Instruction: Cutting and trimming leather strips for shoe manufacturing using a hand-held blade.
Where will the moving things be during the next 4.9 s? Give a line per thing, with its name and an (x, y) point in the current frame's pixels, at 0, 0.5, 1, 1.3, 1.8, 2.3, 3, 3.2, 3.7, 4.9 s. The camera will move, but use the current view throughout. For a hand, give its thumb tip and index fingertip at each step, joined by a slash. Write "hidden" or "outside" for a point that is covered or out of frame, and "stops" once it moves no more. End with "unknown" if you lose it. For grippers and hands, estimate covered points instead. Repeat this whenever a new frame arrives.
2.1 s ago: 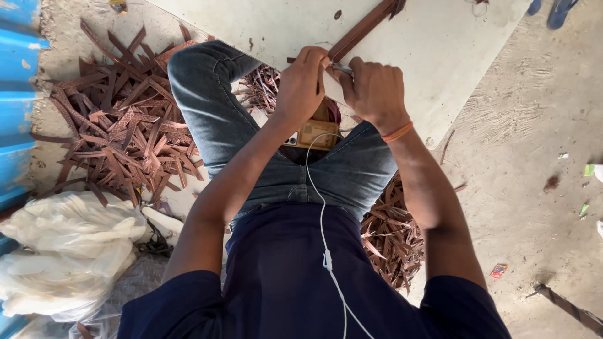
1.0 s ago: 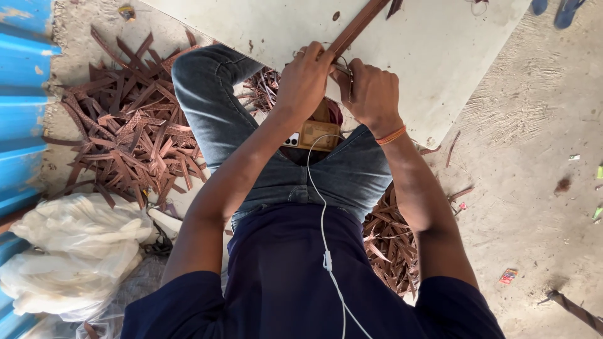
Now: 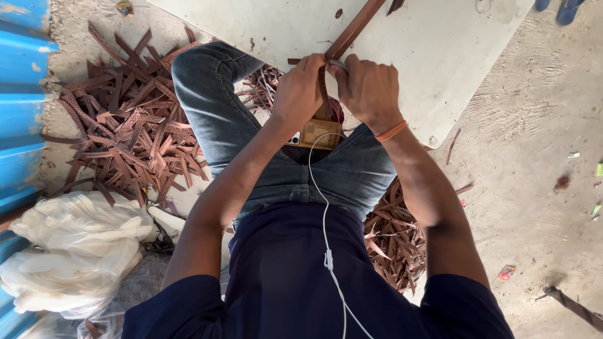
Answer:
small metal snips with red handle: (339, 65) (339, 66) (351, 75) (344, 86) (327, 81) (398, 91) (405, 102) (385, 103) (380, 94) (380, 48)
V-shaped brown leather strap: (340, 45) (344, 47) (340, 52) (330, 62) (178, 117) hidden hidden hidden hidden hidden
short thin brown leather strip: (322, 83) (316, 79) (262, 70) hidden hidden hidden hidden hidden hidden hidden
V-shaped brown leather strap: hidden hidden hidden hidden hidden hidden (340, 93) (333, 84) (336, 41) (331, 42)
left hand: (318, 73)/(319, 62) (321, 60)/(313, 57) (232, 76)/(239, 75) (272, 90)/(277, 91) (293, 117)/(290, 113) outside (312, 33)/(325, 22) (325, 39)/(328, 19) (326, 67)/(331, 45) (335, 67)/(327, 56)
right hand: (329, 65)/(352, 78) (331, 68)/(351, 77) (333, 85)/(355, 66) (335, 94)/(349, 79) (314, 82)/(319, 66) (380, 81)/(378, 81) (385, 88)/(378, 79) (379, 94)/(364, 84) (360, 87)/(359, 80) (371, 51)/(386, 43)

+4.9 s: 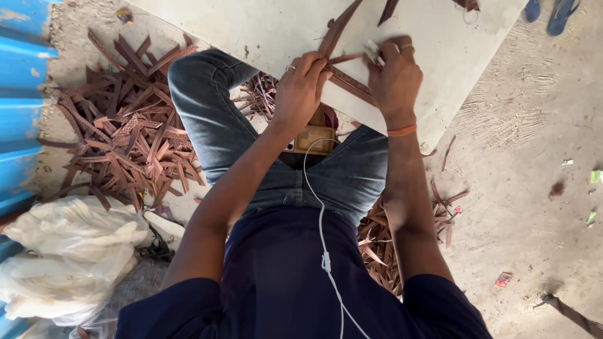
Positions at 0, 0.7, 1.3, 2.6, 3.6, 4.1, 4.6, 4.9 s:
small metal snips with red handle: (375, 55) (357, 83) (341, 79) (344, 74) stops
left hand: (331, 72)/(324, 62) (328, 63)/(324, 62) (330, 69)/(323, 66) (322, 63)/(322, 62) (322, 71)/(318, 70) (320, 68)/(316, 66) (319, 67)/(318, 66) (314, 64)/(312, 61)
right hand: (365, 58)/(380, 50) (342, 83)/(352, 89) (336, 79)/(354, 91) (339, 75)/(355, 88) (336, 76)/(353, 84) stops

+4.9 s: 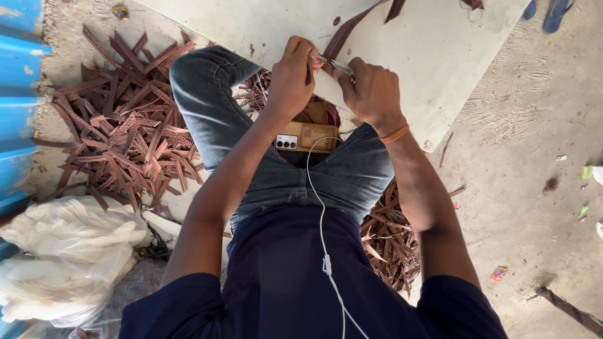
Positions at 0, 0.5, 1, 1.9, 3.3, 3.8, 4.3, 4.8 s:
small metal snips with red handle: (341, 68) (337, 65) (335, 67) (336, 65) (331, 68) stops
left hand: (315, 59)/(312, 56) (313, 64)/(315, 65) (311, 59)/(313, 59) (313, 78)/(316, 69) (310, 58)/(307, 59) (302, 58)/(305, 63) stops
right hand: (336, 70)/(354, 80) (336, 66)/(350, 78) (335, 72)/(351, 78) (332, 66)/(348, 74) (327, 71)/(344, 77) (325, 69)/(344, 74) stops

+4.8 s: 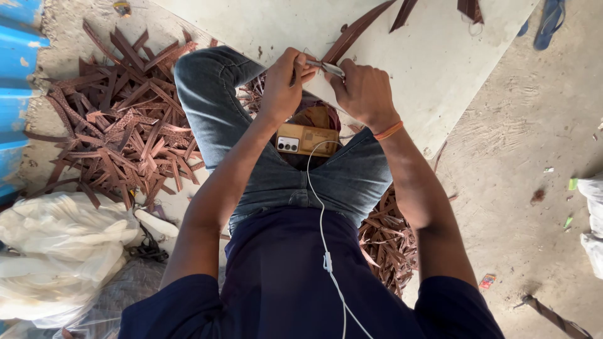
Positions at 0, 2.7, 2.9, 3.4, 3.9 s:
small metal snips with red handle: (333, 70) (419, 95) (421, 95) (438, 101) (370, 47)
V-shaped brown leather strap: hidden hidden hidden (322, 61) (324, 40)
left hand: (303, 60)/(306, 66) outside outside (318, 65)/(316, 54) (325, 63)/(318, 53)
right hand: (328, 72)/(345, 76) (408, 85)/(406, 88) (409, 85)/(407, 88) (427, 89)/(413, 93) (362, 50)/(368, 30)

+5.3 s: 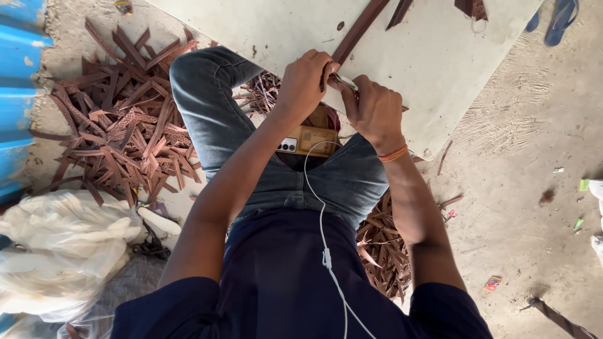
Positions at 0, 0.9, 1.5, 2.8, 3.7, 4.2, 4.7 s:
small metal snips with red handle: (347, 83) (348, 80) (346, 79) (344, 77) (342, 79) (341, 75) (340, 71)
left hand: (335, 64)/(328, 66) (322, 66)/(325, 66) (328, 76)/(328, 74) (322, 66)/(325, 67) (322, 68)/(318, 68) (323, 67)/(321, 65) (315, 58)/(317, 64)
right hand: (343, 83)/(359, 93) (343, 80)/(359, 93) (343, 79)/(357, 92) (338, 78)/(356, 88) (337, 81)/(355, 92) (335, 75)/(352, 90) (334, 73)/(352, 84)

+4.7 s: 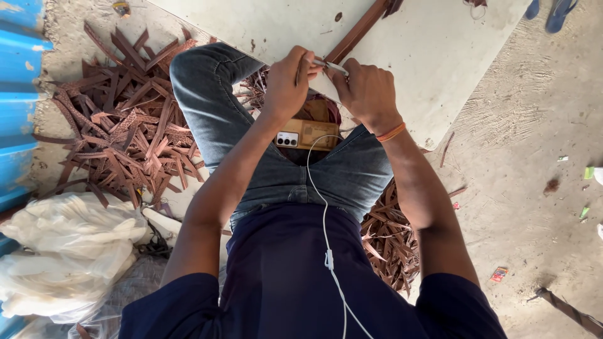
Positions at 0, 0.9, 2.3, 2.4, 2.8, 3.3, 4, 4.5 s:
small metal snips with red handle: (336, 68) (336, 90) (413, 94) (412, 91) (423, 87) (362, 86) (372, 62) (354, 76)
V-shaped brown leather strap: (338, 54) (298, 62) hidden hidden hidden hidden hidden hidden
V-shaped brown leather strap: hidden hidden hidden hidden (315, 36) (331, 40) (322, 49) (328, 48)
left hand: (310, 55)/(313, 61) (250, 75)/(262, 76) unknown
right hand: (330, 70)/(349, 80) (330, 86)/(345, 86) (402, 80)/(390, 81) (402, 80)/(390, 81) (407, 77)/(398, 76) (365, 87)/(360, 74) (345, 53)/(348, 54) (329, 69)/(331, 64)

